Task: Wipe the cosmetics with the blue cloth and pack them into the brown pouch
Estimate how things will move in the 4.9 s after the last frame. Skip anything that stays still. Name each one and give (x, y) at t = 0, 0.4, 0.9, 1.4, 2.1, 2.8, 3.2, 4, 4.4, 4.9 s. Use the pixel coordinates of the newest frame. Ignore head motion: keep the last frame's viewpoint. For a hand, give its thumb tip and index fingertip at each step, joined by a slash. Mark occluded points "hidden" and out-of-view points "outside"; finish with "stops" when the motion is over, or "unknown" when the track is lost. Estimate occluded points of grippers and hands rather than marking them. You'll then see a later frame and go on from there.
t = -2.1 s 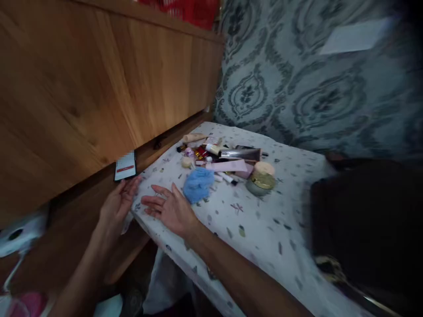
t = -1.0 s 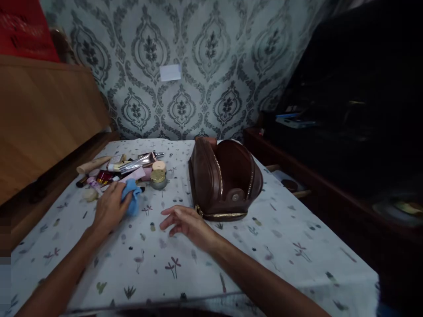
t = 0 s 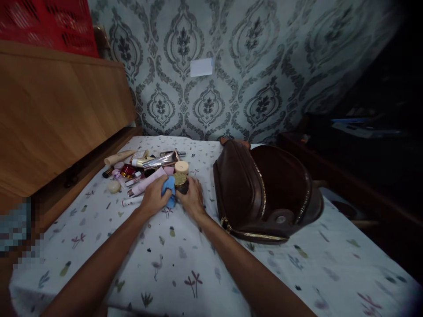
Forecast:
blue cloth: (169, 190) (174, 182) (174, 181) (175, 182) (165, 182) (179, 179) (170, 185) (170, 197) (171, 196) (171, 185)
left hand: (167, 188)/(169, 187) (177, 188)/(178, 175) (180, 186)/(177, 177) (179, 185)/(178, 184) (165, 173)/(167, 176) (178, 185)/(182, 175) (180, 185)/(178, 174) (179, 184)/(179, 187) (179, 183)/(178, 191) (177, 183)/(176, 174)
right hand: (176, 190)/(182, 177) (172, 193)/(176, 180) (172, 194)/(174, 179) (173, 196)/(174, 175) (169, 191)/(175, 178) (184, 178)/(188, 177) (187, 176)/(185, 176) (180, 180)/(186, 165) (179, 181)/(188, 165) (181, 180)/(182, 176)

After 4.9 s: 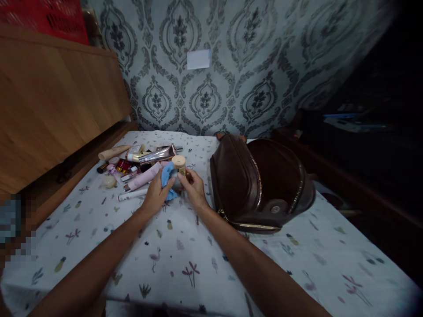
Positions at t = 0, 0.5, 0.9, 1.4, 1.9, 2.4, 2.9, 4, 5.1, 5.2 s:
blue cloth: (168, 179) (167, 180) (162, 188) (178, 202) (233, 148) (217, 153) (216, 152) (212, 175) (214, 178) (214, 178)
frosted jar with gold lid: (182, 178) (181, 178) (174, 180) (194, 184) (336, 199) (321, 189) (307, 188) (244, 155) (228, 157) (230, 156)
left hand: (175, 177)/(174, 168) (171, 172)/(175, 166) (163, 165)/(173, 172) (185, 163)/(191, 165) (226, 153)/(244, 140) (219, 156)/(226, 148) (216, 154)/(225, 149) (216, 175)/(224, 163) (218, 177)/(224, 164) (219, 177)/(225, 163)
right hand: (178, 174)/(180, 170) (176, 176)/(179, 170) (166, 185)/(173, 169) (181, 201)/(191, 164) (342, 198)/(315, 169) (325, 189)/(320, 171) (307, 189)/(311, 169) (235, 165)/(241, 155) (222, 162)/(226, 158) (223, 161)/(230, 152)

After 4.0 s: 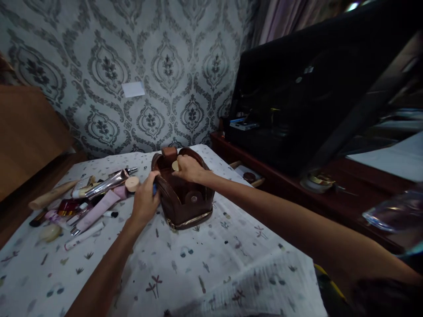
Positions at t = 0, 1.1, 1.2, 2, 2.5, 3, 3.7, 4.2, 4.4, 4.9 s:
brown leather pouch: (184, 189) (185, 190) (184, 190) (190, 188) (190, 188) (190, 187) (194, 183) stops
cream jar with navy lid: (133, 184) (133, 184) (133, 184) (133, 184) (133, 184) (133, 184) (133, 184) (135, 184) (134, 184) (146, 186)
left hand: (157, 188)/(162, 176) (160, 189)/(162, 177) (161, 188)/(162, 175) (164, 186)/(166, 178) (160, 184)/(166, 176) (160, 182)/(167, 176) (143, 195)/(150, 184) (129, 195)/(131, 183) (127, 197)/(128, 181) (139, 203)/(149, 194)
right hand: (174, 174)/(178, 165) (170, 173)/(173, 168) (169, 172)/(175, 163) (204, 157)/(198, 153) (200, 163)/(197, 152) (171, 173)/(176, 169) (172, 166)/(173, 165) outside unknown

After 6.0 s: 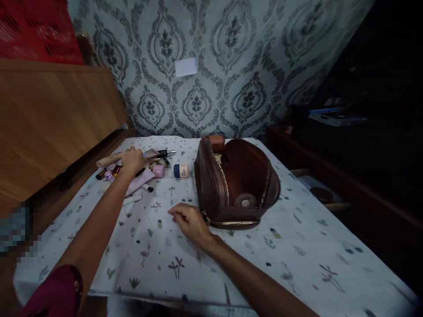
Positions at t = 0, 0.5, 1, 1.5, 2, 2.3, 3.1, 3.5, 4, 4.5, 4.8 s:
blue cloth: hidden hidden hidden hidden hidden (152, 204) (154, 201) (153, 193) (159, 196) (164, 196) (157, 193)
pink jar: (159, 171) (163, 170) (167, 170) (169, 170) (171, 186) (170, 193) (174, 192) (173, 194) (175, 195) (178, 197) (174, 193)
shiny silver tube: (151, 155) (148, 168) stops
left hand: (146, 157)/(139, 155) (162, 168)/(158, 169) (169, 173)/(162, 165) (170, 175)/(167, 164) (172, 195)/(172, 182) (169, 184)/(164, 188) (171, 193)/(171, 179) (157, 188)/(161, 182) (164, 188)/(169, 188) (167, 190)/(173, 188) (161, 188)/(165, 187)
right hand: (176, 214)/(166, 215) (176, 214)/(166, 215) (177, 214)/(166, 214) (174, 215)/(167, 217) (172, 208)/(174, 192) (163, 200)/(170, 183) (165, 202)/(176, 179) (167, 203)/(172, 191) (165, 204)/(170, 193) (167, 203)/(171, 194) (166, 202)/(171, 188)

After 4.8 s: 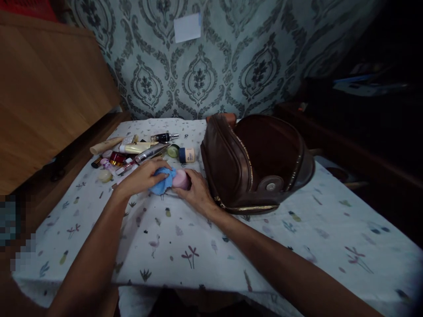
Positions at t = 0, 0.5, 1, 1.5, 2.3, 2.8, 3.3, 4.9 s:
blue cloth: (163, 180) (165, 189) (162, 180) (162, 184) (168, 179) (163, 183) (165, 175) (162, 185)
pink jar: (181, 180) (183, 181) (178, 180) (187, 172) (181, 188) (185, 172) stops
left hand: (168, 175)/(172, 174) (176, 185)/(175, 183) (170, 167)/(172, 167) (174, 176)/(171, 176) (177, 171)/(173, 170) (174, 171)/(173, 171) (175, 166)/(175, 160) (172, 168)/(168, 173)
right hand: (173, 190)/(178, 174) (175, 188)/(178, 174) (170, 190)/(176, 172) (178, 176)/(186, 162) (176, 191)/(173, 178) (177, 179)/(185, 165) (181, 172)/(181, 168) (176, 183)/(187, 166)

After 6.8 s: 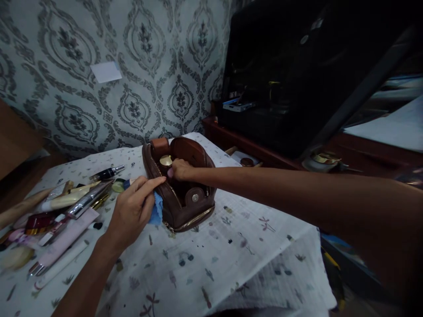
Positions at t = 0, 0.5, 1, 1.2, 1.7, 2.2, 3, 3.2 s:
blue cloth: (156, 210) (157, 209) (156, 210) (157, 210) (122, 214) (94, 216) (61, 225) (53, 229)
shiny silver tube: (89, 200) (89, 200) (89, 200) (89, 200) (89, 200) (100, 192) (106, 197) (106, 197)
left hand: (152, 188)/(166, 178) (151, 188)/(165, 178) (152, 189)/(166, 177) (152, 190)/(165, 177) (114, 201)/(120, 188) (93, 202)/(93, 205) (72, 205)/(75, 199) (65, 208)/(70, 207)

